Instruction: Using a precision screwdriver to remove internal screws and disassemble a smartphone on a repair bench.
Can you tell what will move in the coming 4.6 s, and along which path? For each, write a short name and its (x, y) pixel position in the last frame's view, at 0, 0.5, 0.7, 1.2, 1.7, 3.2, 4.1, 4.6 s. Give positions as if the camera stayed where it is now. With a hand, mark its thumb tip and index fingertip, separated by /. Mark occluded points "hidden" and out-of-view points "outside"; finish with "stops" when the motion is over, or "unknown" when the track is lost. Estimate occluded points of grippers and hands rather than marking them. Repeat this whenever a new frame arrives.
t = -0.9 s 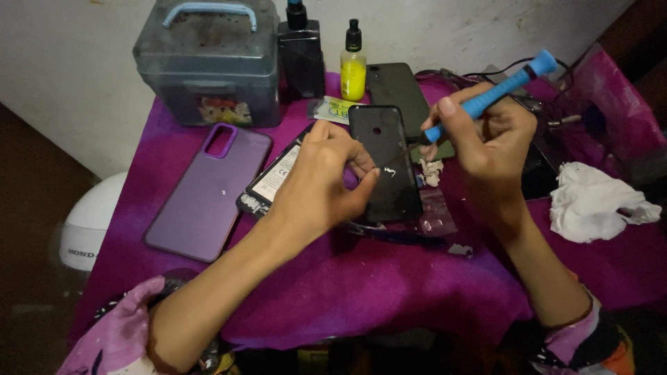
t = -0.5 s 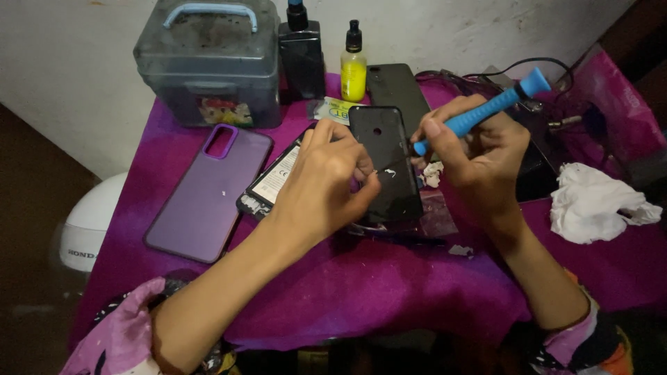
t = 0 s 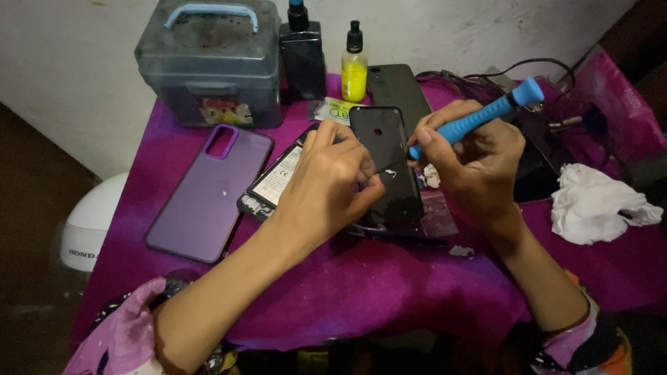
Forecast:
blue precision screwdriver: (467, 124) (468, 124) (472, 124) (500, 120) (500, 121) (501, 128) stops
left hand: (374, 177)/(361, 182) (371, 174)/(359, 182) (374, 175)/(364, 181) (383, 168)/(373, 167) (381, 168)/(372, 171) (385, 170)/(373, 179) stops
right hand: (418, 124)/(422, 137) (419, 125)/(421, 139) (425, 122)/(425, 138) (452, 111)/(450, 131) (453, 111)/(449, 130) (452, 119)/(449, 137) stops

